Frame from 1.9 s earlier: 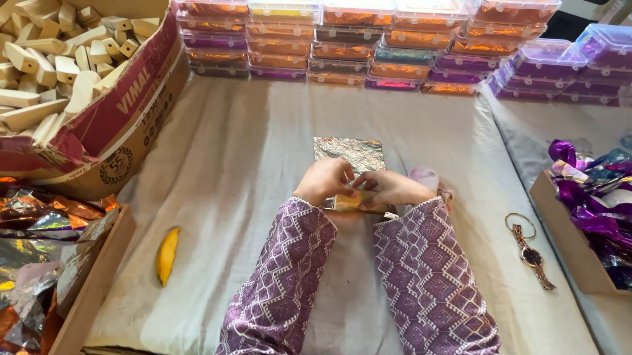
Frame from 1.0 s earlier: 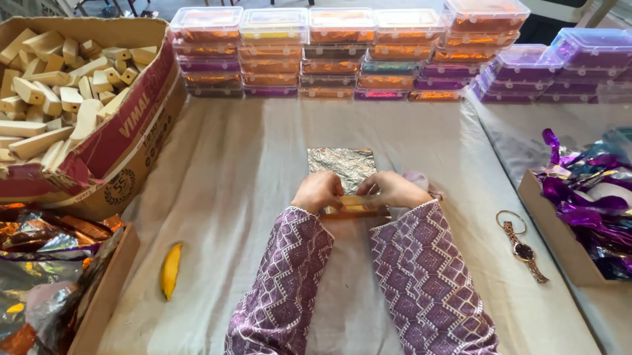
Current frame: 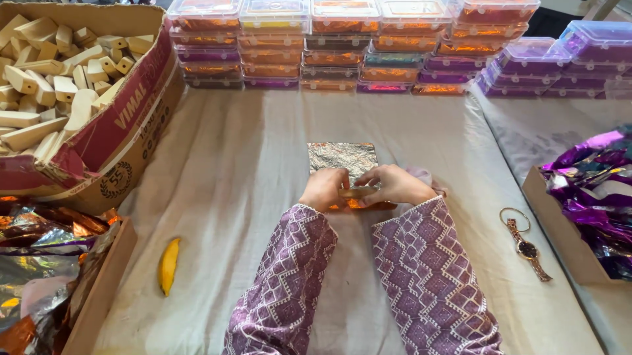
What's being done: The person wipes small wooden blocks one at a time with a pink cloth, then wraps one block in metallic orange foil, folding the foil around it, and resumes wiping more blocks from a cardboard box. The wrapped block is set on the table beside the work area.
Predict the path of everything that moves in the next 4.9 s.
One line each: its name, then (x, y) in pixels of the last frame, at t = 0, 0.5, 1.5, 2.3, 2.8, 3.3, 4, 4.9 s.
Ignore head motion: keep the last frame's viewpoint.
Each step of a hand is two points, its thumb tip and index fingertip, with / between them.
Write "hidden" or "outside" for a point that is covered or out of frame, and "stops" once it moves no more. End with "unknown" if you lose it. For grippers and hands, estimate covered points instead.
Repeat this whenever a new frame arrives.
left hand: (346, 208)/(344, 186) (344, 204)/(342, 190) (342, 197)/(341, 184) (347, 186)/(343, 180) (338, 188)/(334, 163) (316, 193)/(320, 159) (320, 200)/(318, 183) (311, 202)/(309, 192)
right hand: (364, 204)/(357, 184) (362, 197)/(357, 187) (360, 188)/(353, 180) (359, 197)/(354, 178) stops

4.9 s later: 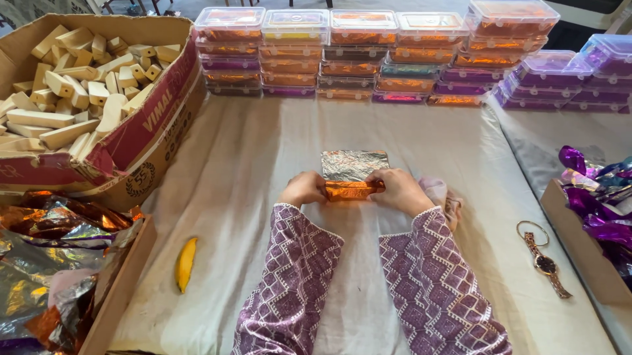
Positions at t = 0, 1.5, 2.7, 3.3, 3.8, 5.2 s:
metallic orange foil wrapper: (354, 177) (360, 183) (367, 187) (367, 189) (366, 190) (358, 201)
left hand: (323, 204)/(322, 194) (347, 201)/(350, 183) (363, 205)/(359, 186) (368, 204)/(358, 194) (358, 198)/(355, 191) (355, 191)/(352, 175)

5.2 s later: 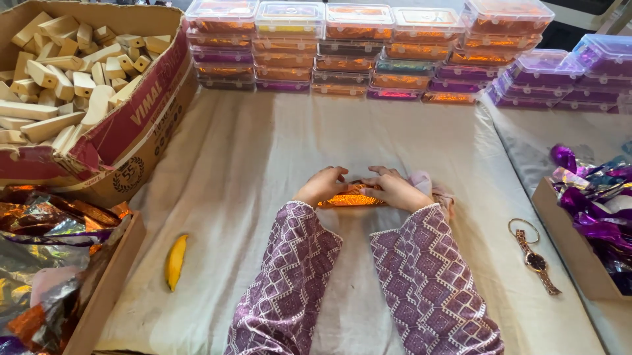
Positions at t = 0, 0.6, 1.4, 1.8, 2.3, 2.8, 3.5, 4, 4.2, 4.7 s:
metallic orange foil wrapper: (353, 196) (353, 196) (357, 196) (360, 190) (364, 179) (325, 169) (302, 168) (300, 166) stops
left hand: (349, 187)/(346, 170) (348, 186)/(350, 176) (352, 207)/(353, 180) (349, 200)/(349, 188) (356, 196)/(356, 174) (328, 185)/(316, 174) (305, 174)/(292, 175) (301, 168)/(286, 161) (298, 163)/(285, 161) (292, 160)/(285, 161)
right hand: (364, 193)/(361, 182) (363, 192)/(360, 174) (364, 190)/(360, 182) (369, 186)/(365, 180) (384, 156)/(389, 141) (418, 131)/(421, 118) (456, 294)/(452, 277) (533, 328)/(517, 341) (571, 316)/(556, 337) outside

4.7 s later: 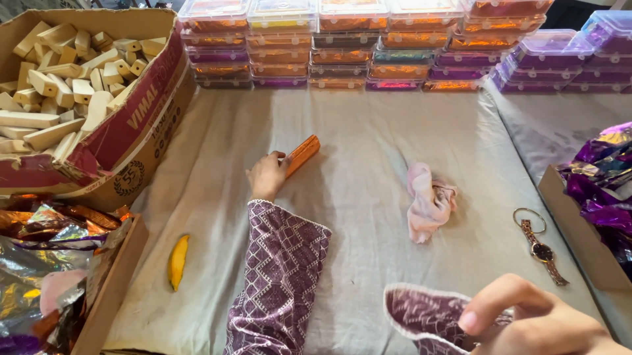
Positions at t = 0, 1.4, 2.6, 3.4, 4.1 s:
metallic orange foil wrapper: (295, 159) (299, 156) (294, 172) stops
pink cloth: (429, 202) (429, 202) (363, 202) (365, 201) (378, 192)
left hand: (289, 156)/(282, 157) (296, 158)/(285, 155) (297, 131)/(281, 118) (52, 267)/(8, 201) (67, 218)/(31, 164)

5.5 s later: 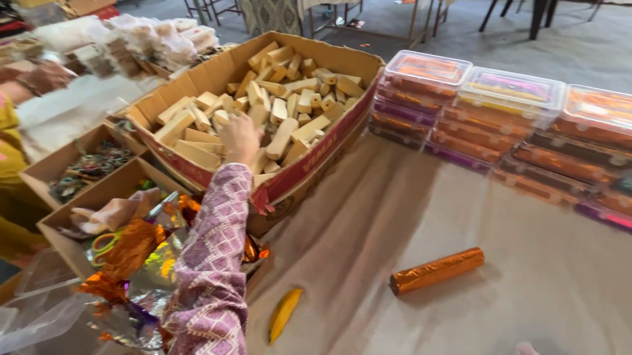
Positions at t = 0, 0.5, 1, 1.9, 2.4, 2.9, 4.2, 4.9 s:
small wooden block: hidden hidden hidden (249, 100) (419, 284) hidden outside outside
small wooden block: hidden hidden hidden hidden (429, 349) outside outside outside
left hand: (259, 132)/(240, 121) (260, 137)/(239, 121) (281, 161)/(258, 144) (262, 117)/(245, 105) (417, 304)/(441, 303) outside outside outside/(555, 336)

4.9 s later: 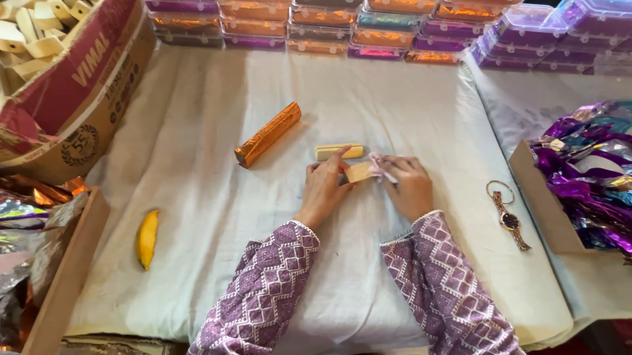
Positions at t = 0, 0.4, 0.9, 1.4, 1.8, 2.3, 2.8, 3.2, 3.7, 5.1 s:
pink cloth: (382, 168) (385, 169) (370, 175) (357, 177) (357, 178) (364, 175) (388, 169) (381, 170) (384, 167) (368, 172)
small wooden block: (359, 173) (361, 173) (360, 171) (372, 168) (373, 168) (374, 168) (366, 174) (363, 174) (362, 172) (356, 175)
left hand: (356, 186)/(348, 146) (353, 188)/(348, 145) (354, 188)/(349, 146) (350, 184)/(351, 147) (354, 186)/(350, 147) (355, 187)/(346, 144) (356, 189)/(348, 145) (354, 189)/(349, 147) (359, 189)/(351, 163) (345, 186)/(351, 159)
right hand: (381, 180)/(375, 164) (382, 184)/(378, 167) (373, 188)/(365, 171) (368, 192)/(359, 177) (369, 191)/(357, 177) (376, 189)/(364, 174) (385, 182)/(373, 166) (380, 184)/(370, 165) (387, 180)/(376, 158) (368, 188)/(360, 168)

